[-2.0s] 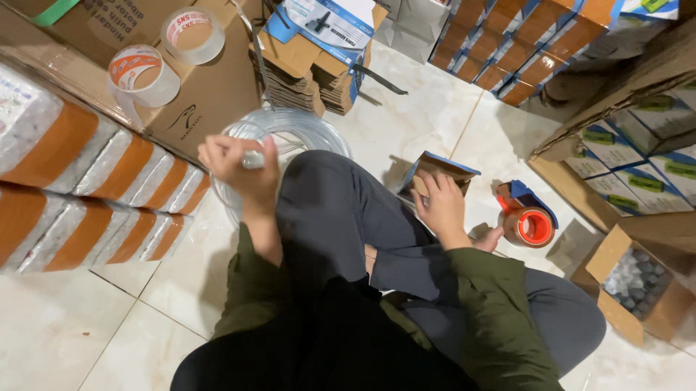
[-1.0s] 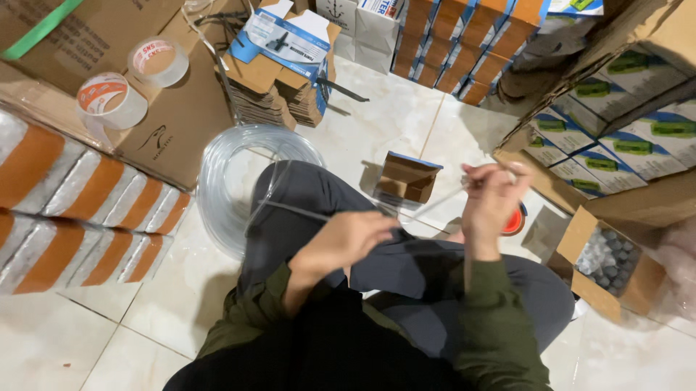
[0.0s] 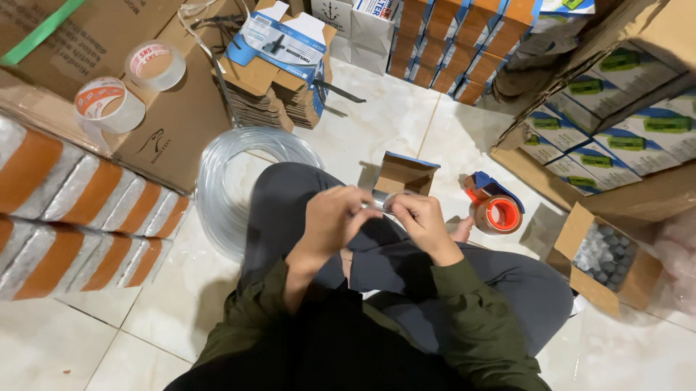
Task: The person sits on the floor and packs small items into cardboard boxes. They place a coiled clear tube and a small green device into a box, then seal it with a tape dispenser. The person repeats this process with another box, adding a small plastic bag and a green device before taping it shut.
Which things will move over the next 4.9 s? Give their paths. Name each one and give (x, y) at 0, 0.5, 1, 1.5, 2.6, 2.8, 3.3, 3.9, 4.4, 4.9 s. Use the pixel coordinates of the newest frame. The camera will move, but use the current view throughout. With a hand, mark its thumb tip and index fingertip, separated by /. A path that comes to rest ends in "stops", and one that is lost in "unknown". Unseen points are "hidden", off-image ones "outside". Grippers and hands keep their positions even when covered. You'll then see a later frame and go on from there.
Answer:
small blue cardboard box: (405, 178) (405, 178) (409, 174) (438, 203) (453, 193) (446, 195) (447, 192) (443, 198) stops
short clear tube: (378, 203) (406, 177) (395, 183) hidden hidden (410, 211) (416, 210) (425, 209) stops
left hand: (378, 216)/(367, 210) (389, 162)/(408, 158) (384, 175)/(382, 153) (403, 194)/(419, 182) (412, 200)/(435, 184) (409, 202)/(432, 185) (409, 199)/(433, 183) (415, 199)/(426, 182) stops
right hand: (392, 202)/(390, 213) (418, 185)/(409, 186) (390, 185)/(395, 185) (412, 217)/(409, 217) (430, 220)/(426, 223) (420, 220)/(421, 223) (441, 219)/(440, 225) (569, 208)/(575, 207) (584, 271)/(594, 277) (601, 271)/(625, 268)

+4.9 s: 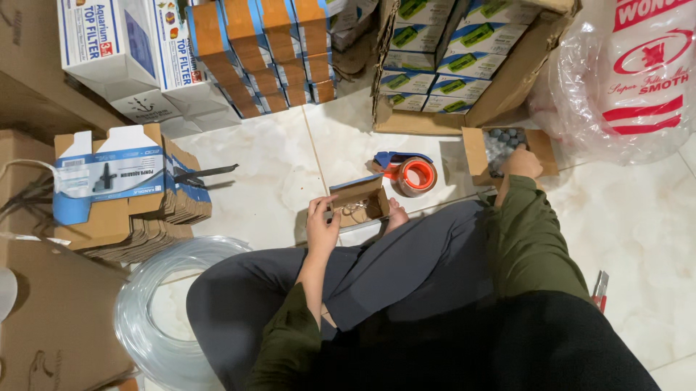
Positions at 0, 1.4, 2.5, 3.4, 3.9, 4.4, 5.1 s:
white, blue and green air pump box: hidden hidden (407, 91) (401, 75) (341, 215) (330, 221) (297, 221)
left hand: (339, 213)/(338, 197) (340, 214)/(339, 197) (320, 201)/(320, 194) (313, 196)/(313, 189) (352, 249)/(315, 192) (341, 239)/(315, 191) (315, 233)/(281, 198)
right hand: (511, 162)/(524, 149) (506, 157)/(508, 163) (416, 99)/(412, 77) (409, 98)/(421, 68) (368, 211)/(331, 184) (334, 221)/(354, 201) (346, 224)/(309, 216)

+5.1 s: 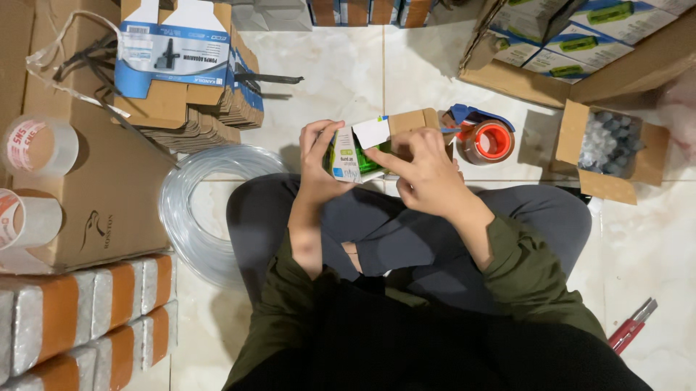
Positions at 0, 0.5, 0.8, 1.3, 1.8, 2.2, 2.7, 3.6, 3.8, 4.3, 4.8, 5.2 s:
white, blue and green air pump box: (355, 153) (375, 168) (381, 169) (369, 151) (333, 155) (330, 162) (322, 161) (333, 140) (327, 141) (327, 140) (324, 137) (337, 138)
green air pump with black cord: (371, 159) (393, 170) (402, 166) hidden hidden hidden hidden hidden hidden (365, 164) (363, 171) (376, 181)
left hand: (369, 172)/(343, 124) (385, 198)/(375, 139) (386, 207)/(379, 134) (333, 151)/(306, 105) (304, 177)/(295, 110) (295, 180)/(297, 110) (276, 174)/(297, 111) (316, 155)/(322, 130) (315, 149)/(320, 129) (306, 151)/(318, 130) (306, 144)/(317, 127) (301, 134)/(335, 119)
right hand: (405, 172)/(371, 152) (392, 187)/(394, 146) (401, 183)/(397, 142) (406, 140)/(392, 137) (371, 153)/(362, 146) (363, 175)/(358, 151) (362, 181)/(363, 157) (363, 171)/(374, 149) (356, 177)/(372, 151) (355, 176)/(372, 147) (350, 182)/(365, 145) (359, 197)/(389, 168)

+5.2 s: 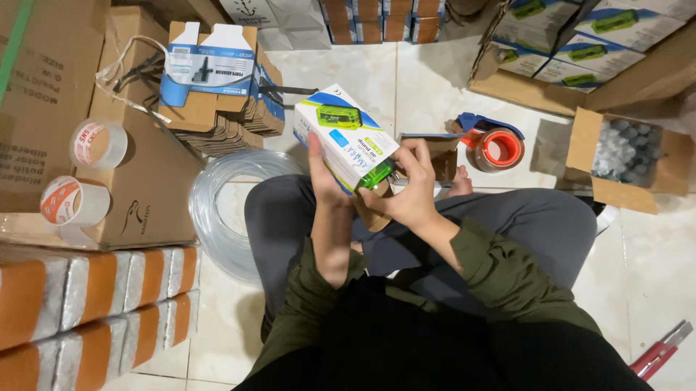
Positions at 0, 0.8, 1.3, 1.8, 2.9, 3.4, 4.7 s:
small blue cardboard box: (437, 157) (437, 157) (437, 157) (437, 157) (437, 157) (437, 157) (416, 151)
white, blue and green air pump box: (345, 138) (348, 131) (348, 129) (342, 138) (309, 155) (349, 155) (336, 144)
green air pump with black cord: (376, 175) (389, 165) (389, 172) (392, 173) (429, 135) (427, 154) (406, 165)
left hand: (311, 133)/(344, 122) (314, 122)/(347, 110) (316, 119)/(346, 108) (321, 136)/(322, 126) (304, 133)/(309, 126) (318, 141)/(343, 139) (386, 154)/(386, 138)
right hand: (360, 189)/(388, 163) (367, 180)/(388, 151) (367, 187)/(392, 160) (370, 191)/(392, 155) (453, 161)/(415, 124) (431, 184)/(424, 129) (402, 172)/(403, 151)

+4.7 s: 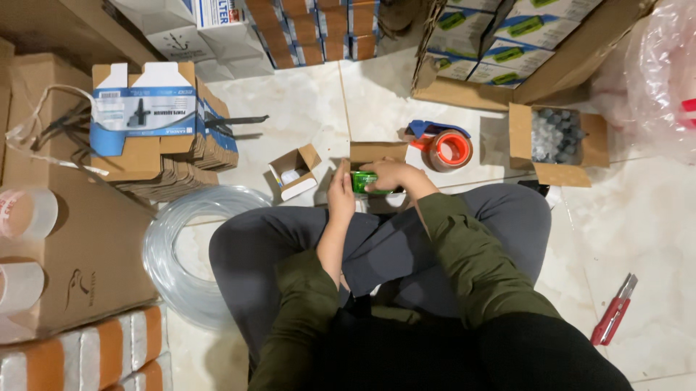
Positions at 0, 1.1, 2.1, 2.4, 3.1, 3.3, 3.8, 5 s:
small blue cardboard box: (375, 168) (370, 165) (352, 167) (347, 166) (358, 168) (367, 169) (366, 167) (394, 148)
white, blue and green air pump box: (295, 174) (295, 174) (295, 174) (295, 174) (296, 176) (292, 154) outside outside
left hand: (346, 174)/(344, 159) (357, 176)/(340, 155) (347, 170)/(338, 158) (346, 175)/(335, 158) (352, 166)/(350, 162) (350, 167)/(344, 165) (347, 167)/(353, 160) (365, 186)/(380, 141)
right hand: (365, 190)/(362, 168) (374, 173)/(374, 159) (355, 180)/(360, 161) (361, 182)/(347, 166) (324, 187)/(312, 181) (317, 139)/(317, 138) (394, 16)/outside (453, 134)/(449, 113)

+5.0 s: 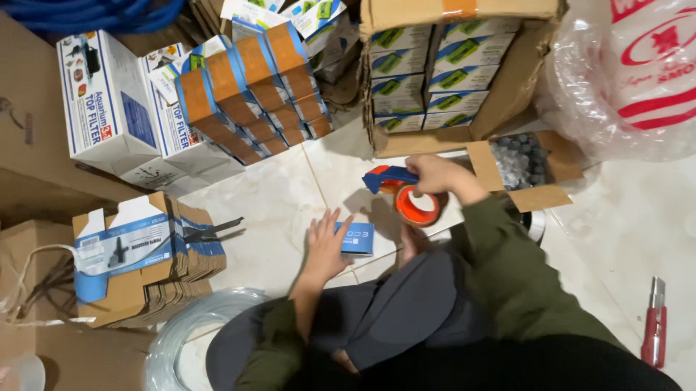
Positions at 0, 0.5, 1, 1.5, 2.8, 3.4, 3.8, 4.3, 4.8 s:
small blue cardboard box: (353, 239) (330, 230) (308, 228) (310, 228) (315, 233) (318, 230) (304, 236) (307, 234) (310, 211)
orange and blue tape dispenser: (407, 193) (362, 221) (345, 228) (334, 230) (336, 233) (336, 232) (363, 245) (351, 235) (408, 200)
left hand: (351, 262)/(352, 215) (329, 252)/(328, 213) (342, 252)/(336, 206) (315, 251)/(317, 211) (326, 259)/(326, 214) (329, 262)/(329, 219) (294, 253)/(291, 215) (322, 254)/(324, 215) (317, 233)/(296, 212)
right hand: (417, 194)/(409, 175) (367, 232)/(349, 210) (362, 244)/(335, 225) (354, 248)/(327, 220) (353, 252)/(327, 222) (352, 251)/(326, 223) (374, 257)/(350, 237) (366, 251)/(347, 225) (419, 199)/(399, 192)

